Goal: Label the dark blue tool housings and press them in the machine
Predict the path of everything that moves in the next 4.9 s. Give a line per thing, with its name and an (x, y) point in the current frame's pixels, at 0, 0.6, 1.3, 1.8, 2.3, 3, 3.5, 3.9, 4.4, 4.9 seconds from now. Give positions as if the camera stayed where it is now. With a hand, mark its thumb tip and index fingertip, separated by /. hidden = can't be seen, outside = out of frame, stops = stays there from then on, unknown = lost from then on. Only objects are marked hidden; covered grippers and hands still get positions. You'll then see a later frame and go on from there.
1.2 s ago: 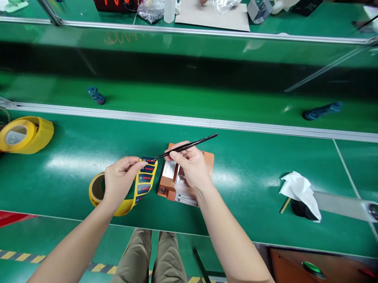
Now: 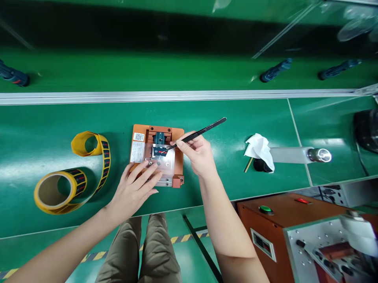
black tweezers: (196, 134) (194, 134) (195, 133) (207, 139) (202, 146) (202, 146) (202, 146) (202, 146) (202, 146) hidden
clear hinged jig cover: (161, 165) (161, 165) (161, 165) (160, 174) (155, 197) (153, 198) (153, 198) (153, 198) (153, 198) hidden
left hand: (154, 188)/(162, 173) (153, 187)/(164, 173) (153, 182)/(166, 159) (159, 180)/(161, 165) (147, 212)/(152, 201) (145, 196)/(144, 180) (142, 194)/(142, 180) (141, 205)/(139, 186) unknown
right hand: (177, 141)/(179, 141) (176, 142)/(179, 141) (178, 141)/(181, 139) (203, 148)/(204, 141) (177, 164)/(167, 152) (163, 159)/(153, 155) (152, 154)/(161, 147) (142, 162)/(158, 145) unknown

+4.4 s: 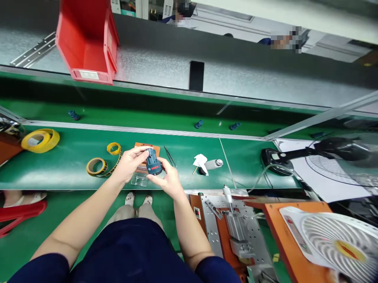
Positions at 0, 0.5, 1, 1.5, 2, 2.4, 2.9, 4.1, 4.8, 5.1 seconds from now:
dark blue tool housing: (153, 162) (194, 182) (183, 182) (173, 161) (166, 151) (162, 152) (164, 151) (164, 151) (167, 157) (167, 160)
small black and red logo label: (154, 167) (167, 175) (183, 183) hidden hidden hidden (169, 159) hidden (175, 162) (175, 166)
left hand: (150, 150)/(152, 147) (190, 171)/(190, 159) (183, 161)/(184, 164) (184, 142)/(177, 152) (179, 134)/(170, 144) (177, 136)/(170, 146) (175, 137)/(173, 145) (166, 150)/(168, 138) (167, 167)/(164, 156) (169, 173)/(163, 159)
right hand: (146, 176)/(152, 160) (187, 185)/(191, 183) (191, 172)/(176, 175) (180, 161)/(170, 163) (161, 156)/(165, 159) (167, 152)/(162, 157) (156, 164)/(167, 150) (159, 165)/(174, 146) (177, 166)/(184, 152) (178, 170)/(183, 156)

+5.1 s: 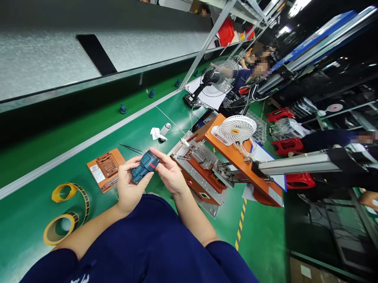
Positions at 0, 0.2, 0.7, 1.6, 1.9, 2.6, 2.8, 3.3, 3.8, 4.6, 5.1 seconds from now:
dark blue tool housing: (145, 167) (146, 168) (154, 174) (198, 180) (207, 180) (210, 183) (204, 180) (217, 179) (224, 176) (224, 178) hidden
dark blue tool housing: hidden hidden hidden hidden hidden (249, 188) (249, 188) (234, 179) (243, 212) (214, 204) (195, 199)
small black and red logo label: (152, 164) (154, 166) (172, 170) (202, 177) (211, 182) hidden hidden hidden hidden hidden hidden
left hand: (152, 173)/(139, 167) (153, 174)/(140, 168) (159, 180)/(151, 162) (201, 187)/(195, 169) (209, 178)/(197, 170) (207, 183)/(207, 184) (202, 181)/(206, 181) (220, 187)/(214, 177) (225, 179)/(223, 176) unknown
right hand: (157, 165)/(150, 149) (157, 165)/(151, 152) (161, 165)/(156, 160) (210, 191)/(202, 166) (212, 193)/(212, 176) (206, 193)/(211, 183) (207, 192)/(208, 183) (225, 178)/(228, 172) (231, 211)/(232, 209) unknown

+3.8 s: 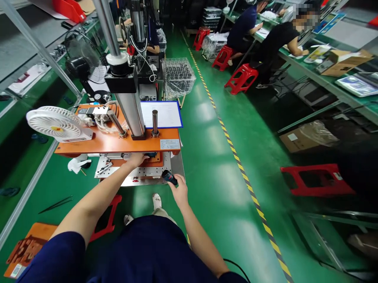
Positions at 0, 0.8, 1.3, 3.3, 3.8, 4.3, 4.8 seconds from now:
dark blue tool housing: (169, 178) (138, 198) (117, 211) hidden outside stops
dark blue tool housing: hidden hidden outside hidden outside outside (32, 274)

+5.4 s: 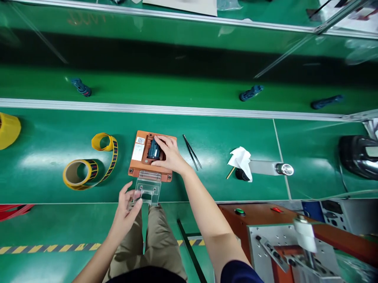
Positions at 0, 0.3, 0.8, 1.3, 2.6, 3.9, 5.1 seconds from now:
black tweezers: (192, 151) (192, 149) (197, 153) (218, 155) (157, 132) (186, 144) (187, 143)
clear hinged jig cover: (148, 189) (153, 178) (156, 164) stops
small black and red logo label: hidden hidden hidden hidden (124, 141) (156, 153) (156, 152)
left hand: (139, 199)/(131, 183) (122, 183)/(138, 174) (120, 166)/(120, 157) (90, 175)/(87, 166) (105, 145)/(103, 145) (149, 180)/(154, 168) (148, 178)/(154, 168)
right hand: (151, 161)/(153, 137) (191, 152)/(193, 146) (198, 161)/(200, 162) (208, 162)/(210, 159) (132, 135)/(135, 132) (168, 146)/(170, 145) (167, 147)/(169, 146)

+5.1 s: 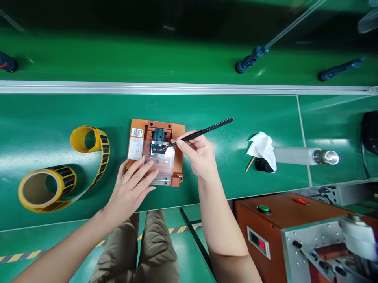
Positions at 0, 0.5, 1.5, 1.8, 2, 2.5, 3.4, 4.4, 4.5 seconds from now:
black tweezers: (200, 133) (200, 134) (201, 135) (200, 134) (199, 133) (196, 132) (202, 142) (195, 144) (195, 144)
clear hinged jig cover: (160, 164) (160, 164) (160, 164) (160, 164) (160, 164) (160, 164) (154, 194) stops
left hand: (150, 185)/(159, 171) (150, 184)/(159, 171) (150, 184)/(159, 171) (151, 180)/(162, 165) (150, 176)/(164, 160) (149, 176)/(167, 157) (144, 212)/(155, 208) (155, 147)/(154, 151) (155, 147)/(154, 151)
right hand: (177, 141)/(179, 139) (177, 142)/(179, 140) (177, 143)/(179, 141) (178, 142)/(180, 140) (177, 141)/(179, 139) (180, 138)/(183, 135) (198, 153)/(202, 142) (165, 147)/(166, 152) (165, 147)/(166, 153)

